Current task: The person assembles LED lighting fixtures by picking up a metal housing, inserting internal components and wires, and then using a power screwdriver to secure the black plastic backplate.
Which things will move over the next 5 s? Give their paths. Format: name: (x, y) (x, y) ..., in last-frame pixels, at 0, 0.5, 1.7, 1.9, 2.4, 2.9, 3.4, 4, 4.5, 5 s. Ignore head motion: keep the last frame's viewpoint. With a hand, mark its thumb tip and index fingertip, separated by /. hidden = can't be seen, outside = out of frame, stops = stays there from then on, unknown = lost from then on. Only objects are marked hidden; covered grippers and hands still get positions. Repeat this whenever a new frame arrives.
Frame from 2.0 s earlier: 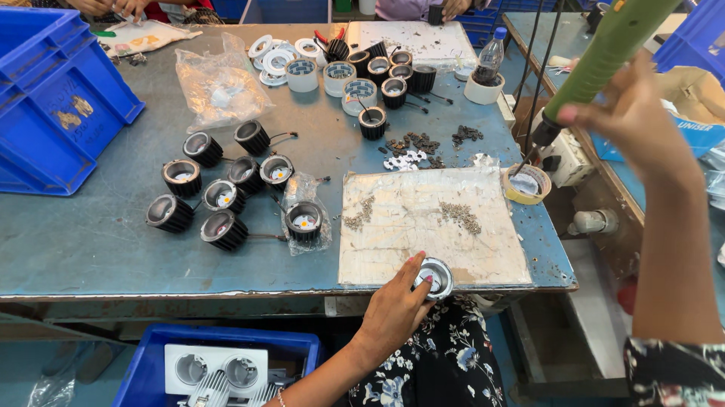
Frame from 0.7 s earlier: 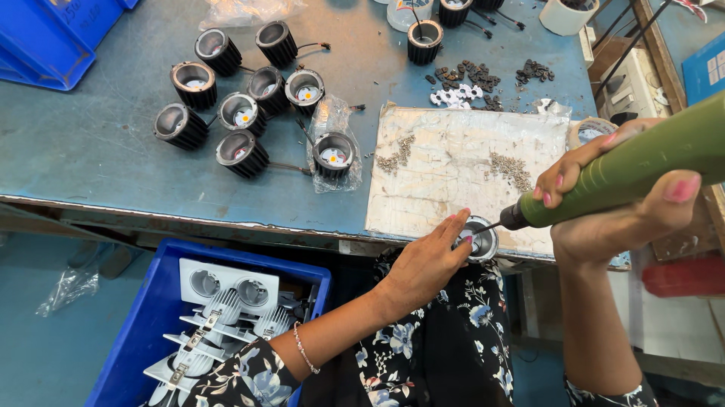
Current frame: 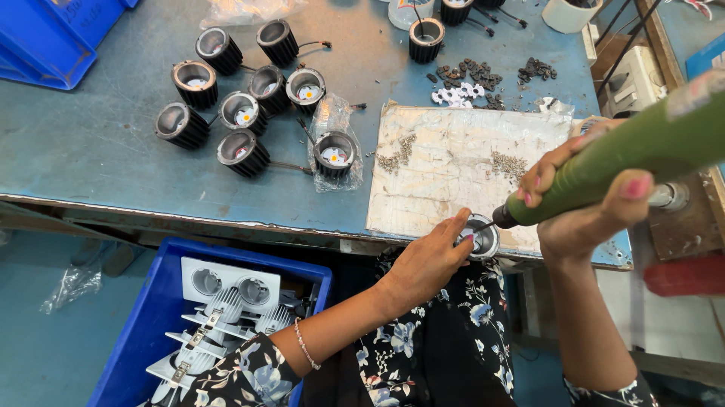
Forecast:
green power screwdriver: (623, 156) (680, 173) outside outside outside outside outside outside outside outside
black finned LED housing with wire: (478, 237) (476, 234) (478, 198) (478, 198) (478, 198) (478, 198) (478, 198) (478, 198) (472, 193) (446, 177)
left hand: (465, 262)/(465, 243) (464, 260)/(466, 239) (410, 150)/(412, 153) (418, 141)/(414, 141) (476, 245)/(477, 248) (479, 251)/(482, 255) (478, 252)/(480, 256) (475, 239)/(472, 229) (451, 217)/(493, 142) (458, 180)/(433, 146)
right hand: (642, 182)/(579, 151) outside/(671, 163) outside outside outside outside outside outside outside outside

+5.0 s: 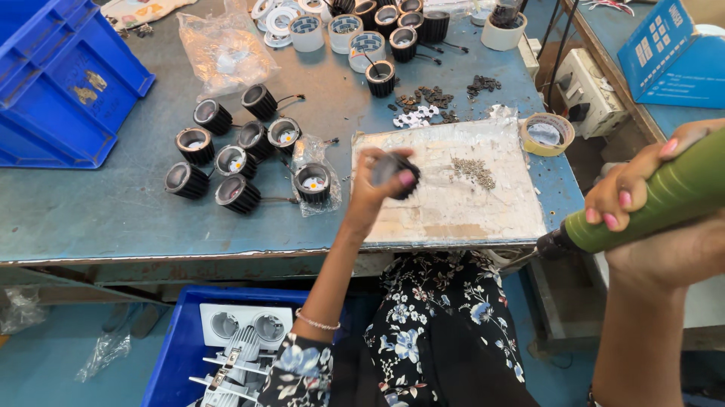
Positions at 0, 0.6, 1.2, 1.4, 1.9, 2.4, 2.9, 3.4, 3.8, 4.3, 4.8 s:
green power screwdriver: (663, 198) (648, 210) (581, 188) (566, 180) (548, 172) (531, 170) (531, 130) (500, 58) stops
black finned LED housing with wire: (395, 176) (422, 221) (417, 220) (417, 219) (420, 219) (419, 218) (420, 220) (453, 246) (447, 232) (436, 221) (438, 216)
left hand: (407, 178)/(388, 156) (456, 225)/(408, 197) (420, 247)/(413, 218) (416, 247)/(415, 219) (414, 243)/(411, 226) (400, 247)/(414, 225) (428, 245)/(419, 226) (443, 265)/(447, 243) (438, 247)/(443, 229) (438, 244)/(436, 221) (444, 241)/(437, 221)
right hand: outside/(658, 183) outside/(659, 203) (681, 217)/(617, 196) (666, 211)/(608, 194) (640, 202)/(595, 192) (610, 179)/(579, 179) (555, 118)/(545, 126) (481, 220)/(457, 226) (451, 205)/(449, 204) (465, 195)/(468, 188) (467, 227)/(447, 211)

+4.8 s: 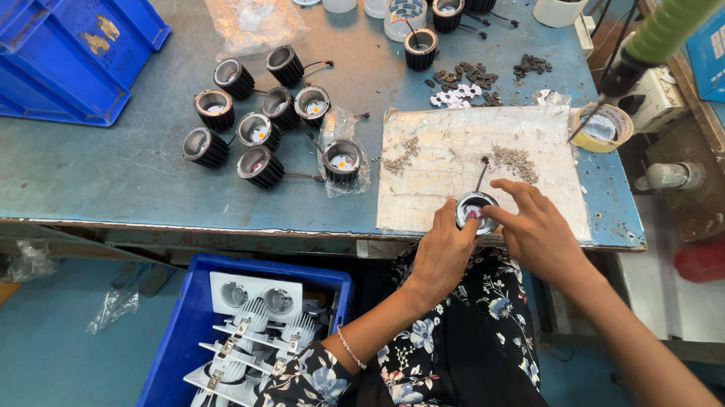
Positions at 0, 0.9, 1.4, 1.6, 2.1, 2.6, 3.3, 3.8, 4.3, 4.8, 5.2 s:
green power screwdriver: (657, 34) (657, 34) (629, 18) (622, 14) (610, 8) (694, 31) (625, 128) (601, 112) (591, 113) (606, 103) (608, 102)
left hand: (478, 240)/(472, 218) (464, 239)/(469, 214) (460, 241)/(469, 213) (458, 240)/(468, 215) (470, 239)/(470, 222) (476, 244)/(470, 207) (473, 241)/(469, 215) (476, 243)/(468, 220) (483, 241)/(471, 214) stops
right hand: (507, 227)/(486, 208) (504, 231)/(487, 211) (505, 228)/(485, 213) (508, 230)/(486, 216) (649, 66)/(650, 58) (667, 89)/(650, 85) (693, 116)/(630, 114) (607, 116)/(585, 114) (597, 117)/(574, 119) (589, 118)/(562, 124) (582, 119)/(558, 120)

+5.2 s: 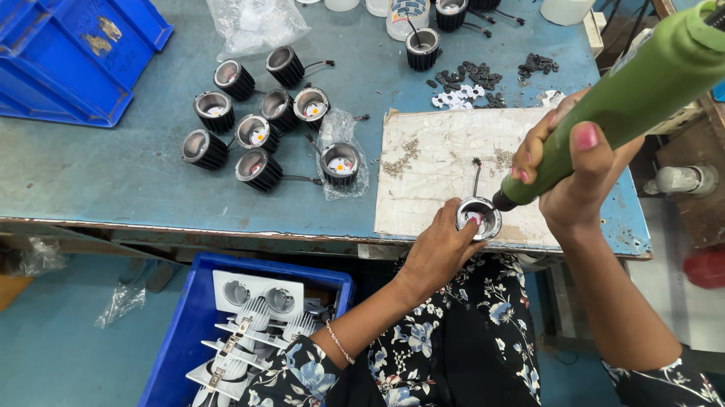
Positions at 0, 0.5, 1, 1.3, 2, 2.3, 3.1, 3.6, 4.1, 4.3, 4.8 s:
green power screwdriver: (612, 111) (639, 116) (599, 110) (590, 103) (563, 127) (580, 131) outside hidden hidden hidden hidden
black finned LED housing with wire: (478, 219) (478, 221) (474, 225) (473, 224) (472, 226) (475, 227) (476, 235) stops
left hand: (483, 246)/(476, 217) (488, 247)/(476, 210) (484, 251)/(476, 198) (484, 250)/(475, 197) (487, 251)/(475, 202) (487, 252)/(475, 200) (491, 262)/(477, 210) (486, 254)/(472, 210) stops
right hand: (584, 128)/(560, 126) (664, 109)/(607, 114) (613, 154)/(568, 138) (578, 163)/(547, 146) (504, 174)/(493, 149) (513, 166)/(495, 152) outside (485, 232)/(493, 220) stops

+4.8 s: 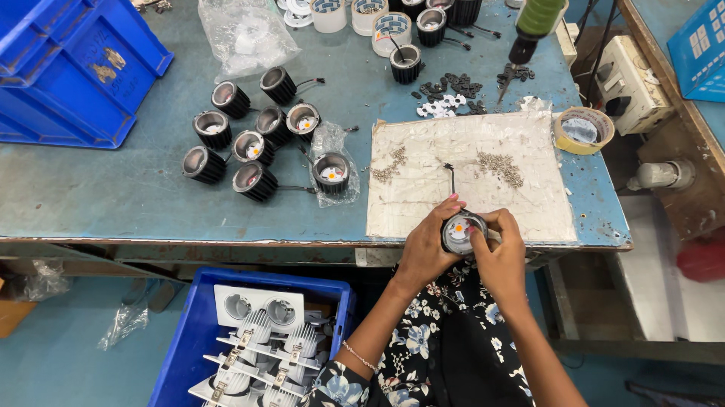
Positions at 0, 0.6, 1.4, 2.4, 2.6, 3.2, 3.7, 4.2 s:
black finned LED housing with wire: (463, 233) (463, 232) (455, 233) (454, 214) stops
left hand: (473, 247)/(456, 211) (471, 250)/(459, 206) (441, 228)/(450, 203) (452, 235)/(441, 185) (468, 238)/(436, 180) (470, 232)/(444, 186) (458, 229)/(454, 198) (462, 230)/(459, 205)
right hand: (473, 229)/(478, 221) (472, 227)/(479, 222) (464, 236)/(467, 216) (467, 229)/(456, 202) (481, 196)/(468, 174) (468, 213)/(467, 203) (462, 235)/(465, 225) (498, 239)/(476, 227)

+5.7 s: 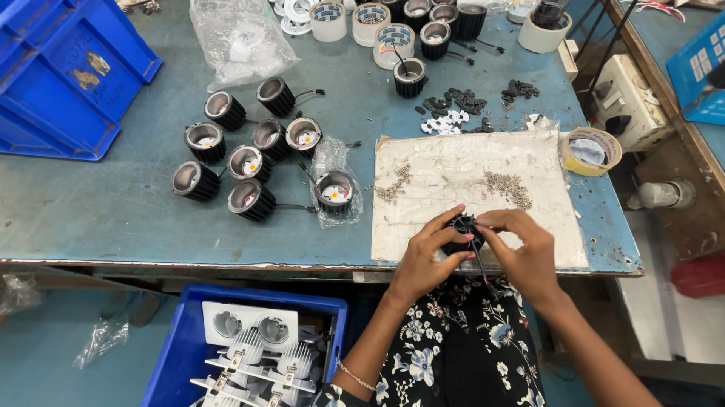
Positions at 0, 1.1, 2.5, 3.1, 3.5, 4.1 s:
left hand: (472, 258)/(467, 241) (465, 233)/(466, 225) stops
right hand: (480, 230)/(482, 218) (486, 249)/(476, 233) (521, 180)/(526, 178) (536, 120)/(536, 117) (561, 109)/(561, 108) (635, 171)/(644, 175)

